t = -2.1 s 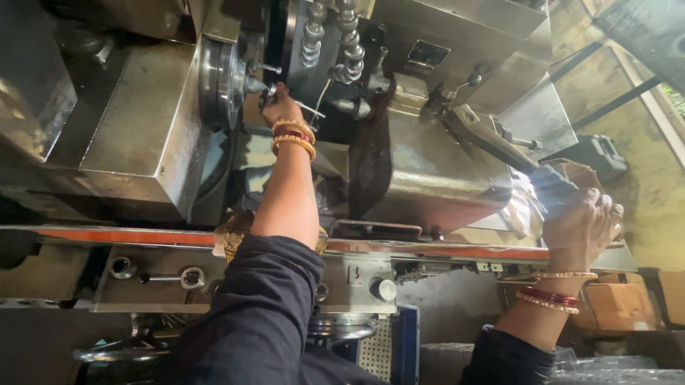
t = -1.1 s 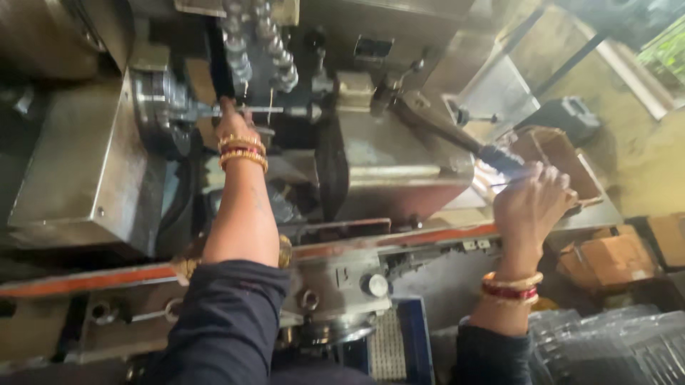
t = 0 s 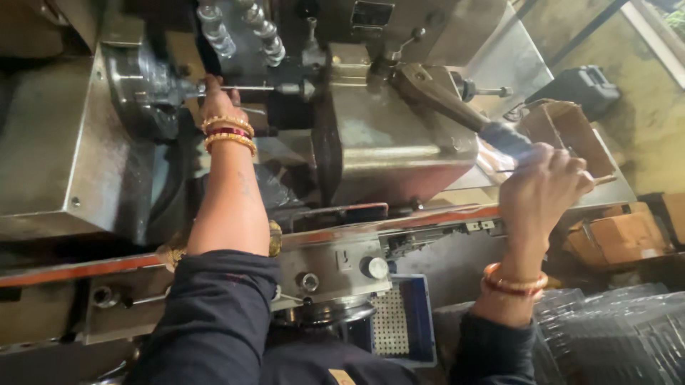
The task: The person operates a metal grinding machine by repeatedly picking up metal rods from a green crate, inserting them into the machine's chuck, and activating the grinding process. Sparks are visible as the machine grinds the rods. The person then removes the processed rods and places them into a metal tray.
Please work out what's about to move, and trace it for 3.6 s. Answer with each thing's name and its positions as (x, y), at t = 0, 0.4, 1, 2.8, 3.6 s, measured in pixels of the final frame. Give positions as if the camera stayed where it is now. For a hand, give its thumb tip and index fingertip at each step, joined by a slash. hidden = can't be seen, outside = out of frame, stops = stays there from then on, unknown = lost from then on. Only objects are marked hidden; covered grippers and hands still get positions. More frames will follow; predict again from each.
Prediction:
steel rod: (240, 88) (238, 92) (232, 102) (216, 87) (216, 87)
steel rod: (244, 109) (241, 113) (235, 123) hidden outside
metal drive dog clamp: (201, 90) (198, 94) (189, 105) (176, 93) (176, 93)
small hex key: (507, 170) (502, 171) hidden hidden (365, 338)
long tailstock lever: (466, 115) (460, 118) (463, 121) (477, 98) (477, 98)
left hand: (205, 83)/(219, 89) (205, 83)/(218, 89) (195, 92)/(208, 96) outside outside
right hand: (527, 170)/(525, 169) (528, 174)/(527, 164) (536, 162)/(531, 156) outside (339, 309)/(321, 304)

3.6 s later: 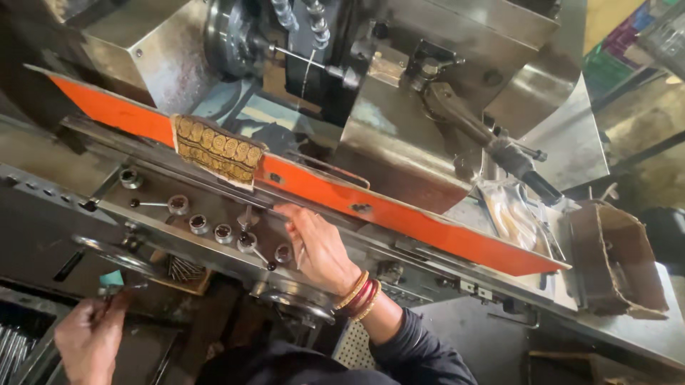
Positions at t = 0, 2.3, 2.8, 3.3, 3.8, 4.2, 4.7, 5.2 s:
steel rod: (102, 308) hidden hidden hidden (159, 342) (160, 349) (148, 365) (135, 336)
metal drive dog clamp: (108, 293) hidden hidden hidden (163, 330) (186, 322) (184, 360) (144, 325)
small hex key: (301, 257) hidden hidden (207, 193) (235, 309) (229, 324) (223, 344) hidden
right hand: (293, 226)/(280, 206) (283, 12)/outside (283, 11)/outside (225, 192)/(218, 180) (211, 290)/(210, 295) (217, 301)/(214, 304) (217, 326)/(218, 334) (226, 272)/(226, 272)

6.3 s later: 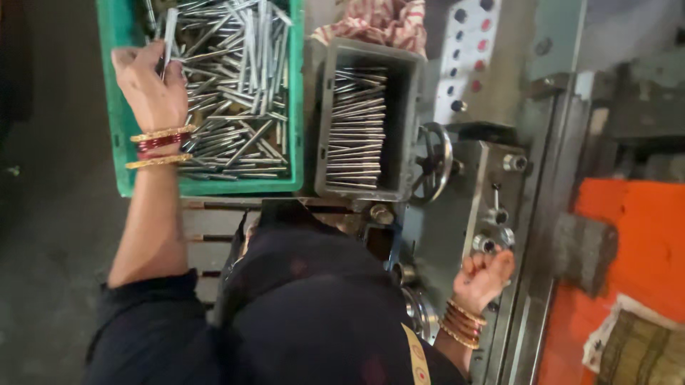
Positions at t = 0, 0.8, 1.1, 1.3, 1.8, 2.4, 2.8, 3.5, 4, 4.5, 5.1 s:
steel rod: hidden hidden hidden hidden outside outside outside outside outside outside (684, 341)
steel rod: (169, 37) (463, 238) (506, 263) (535, 299) outside (647, 339) hidden hidden hidden hidden outside
metal drive dog clamp: hidden hidden hidden hidden (678, 280) (678, 280) (678, 280) (679, 288) (675, 287) (683, 309) hidden
metal drive dog clamp: hidden (501, 233) (522, 264) (536, 316) outside outside outside outside outside outside outside
small hex key: hidden (481, 239) (507, 267) (529, 324) outside outside hidden hidden hidden outside outside
left hand: (172, 74)/(164, 56) (495, 238)/(513, 226) (521, 267)/(529, 259) (534, 320)/(547, 313) outside outside outside outside outside outside outside
right hand: (508, 255)/(499, 251) (490, 245)/(474, 244) (516, 278)/(506, 272) (507, 297)/(499, 294) outside outside outside outside outside outside outside

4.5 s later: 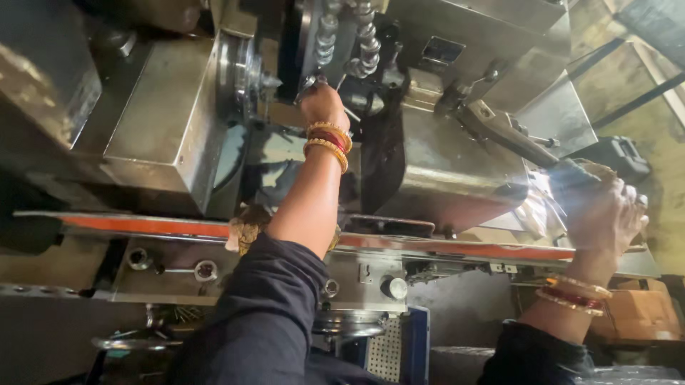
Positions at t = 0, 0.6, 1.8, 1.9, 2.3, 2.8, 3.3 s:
steel rod: (332, 104) (311, 121) hidden hidden outside outside outside
metal drive dog clamp: (308, 86) hidden hidden hidden outside outside outside
metal drive dog clamp: (296, 88) (282, 95) hidden hidden hidden hidden hidden
small hex key: (557, 209) (552, 208) (370, 330) (310, 337) (252, 364) outside outside
long tailstock lever: (524, 148) (521, 150) (462, 180) (462, 180) hidden hidden hidden
left hand: (320, 83)/(326, 89) (293, 85)/(297, 92) (299, 115)/(285, 126) unknown
right hand: (580, 195)/(602, 190) (561, 185)/(594, 181) (373, 311)/(341, 280) (313, 325)/(280, 305) (177, 295)/(163, 285) (196, 384)/(188, 380) outside

